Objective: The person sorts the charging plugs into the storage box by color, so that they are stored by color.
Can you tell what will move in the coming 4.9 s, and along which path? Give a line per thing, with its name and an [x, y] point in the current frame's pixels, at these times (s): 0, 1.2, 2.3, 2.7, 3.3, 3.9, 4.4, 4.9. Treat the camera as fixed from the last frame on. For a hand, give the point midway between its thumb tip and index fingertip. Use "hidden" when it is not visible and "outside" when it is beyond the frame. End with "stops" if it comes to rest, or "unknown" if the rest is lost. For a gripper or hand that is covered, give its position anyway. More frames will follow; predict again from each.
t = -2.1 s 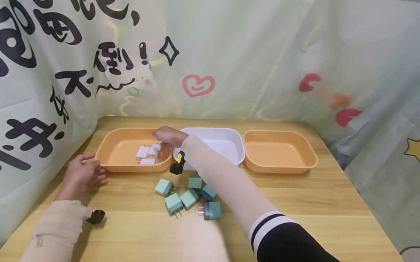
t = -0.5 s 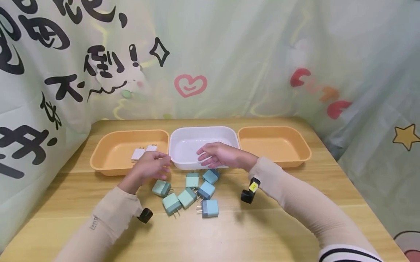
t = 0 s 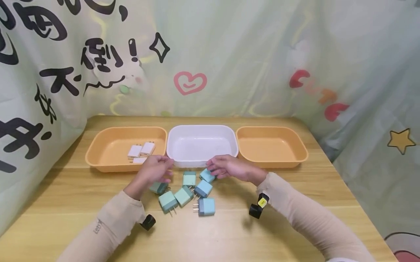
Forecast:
blue charging plug: [207, 175] [208, 177] [218, 184] [217, 181] [214, 166] [206, 152] [204, 145] [204, 142]
right hand: [213, 163] [210, 172] [220, 187] [219, 181] [215, 165] [206, 151] [205, 143] [204, 140]

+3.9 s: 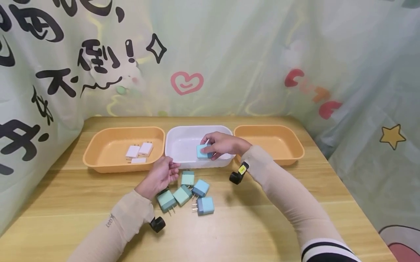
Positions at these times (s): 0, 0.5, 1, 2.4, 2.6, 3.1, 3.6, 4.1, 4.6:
blue charging plug: [204, 151] [202, 144] [201, 141] [207, 144] stops
right hand: [204, 150] [202, 142] [202, 140] [209, 138] [209, 137] [214, 133] [215, 138] [213, 153] [208, 170]

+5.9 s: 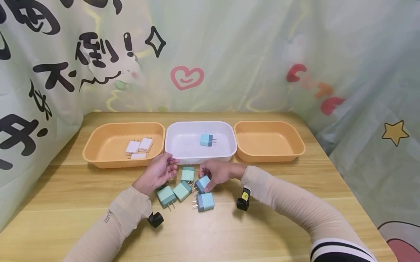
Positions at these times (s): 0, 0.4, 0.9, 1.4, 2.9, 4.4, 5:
blue charging plug: [203, 183] [204, 185] [204, 176] [204, 172] [199, 148] [189, 141] [185, 144]
right hand: [206, 186] [207, 187] [205, 178] [203, 171] [198, 147] [190, 139] [186, 141]

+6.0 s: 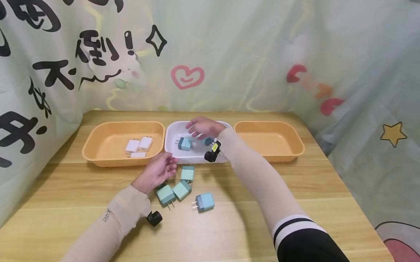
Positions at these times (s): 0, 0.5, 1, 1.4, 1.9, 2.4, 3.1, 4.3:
right hand: [191, 131] [198, 127] [206, 136] [210, 147] [211, 162] [208, 182] [210, 203] [211, 206]

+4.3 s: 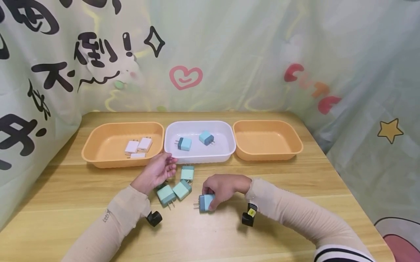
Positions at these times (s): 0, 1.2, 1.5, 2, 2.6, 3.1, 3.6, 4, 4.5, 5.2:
blue charging plug: [207, 203] [204, 175] [203, 169] [203, 152] [202, 142] [200, 144] [199, 145] stops
right hand: [211, 205] [203, 174] [203, 168] [203, 152] [202, 141] [199, 143] [200, 144] [201, 146] [202, 141] [219, 129]

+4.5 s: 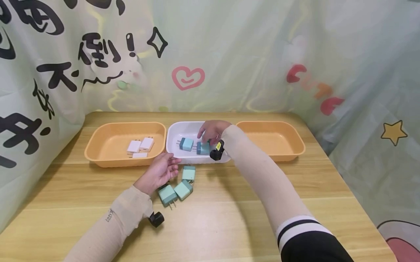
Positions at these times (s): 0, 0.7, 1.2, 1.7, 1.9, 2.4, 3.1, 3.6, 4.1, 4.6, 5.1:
green charging plug: hidden hidden [159, 181] [159, 181] [159, 181] [159, 181] [160, 180] [160, 179] [161, 179] [158, 175] [171, 171]
left hand: [176, 155] [175, 155] [173, 158] [169, 162] [166, 164] [155, 169] [161, 176] [164, 179] [164, 181] [165, 177] [178, 171]
right hand: [203, 141] [221, 129] [263, 129] [307, 134] [313, 139] [306, 148] stops

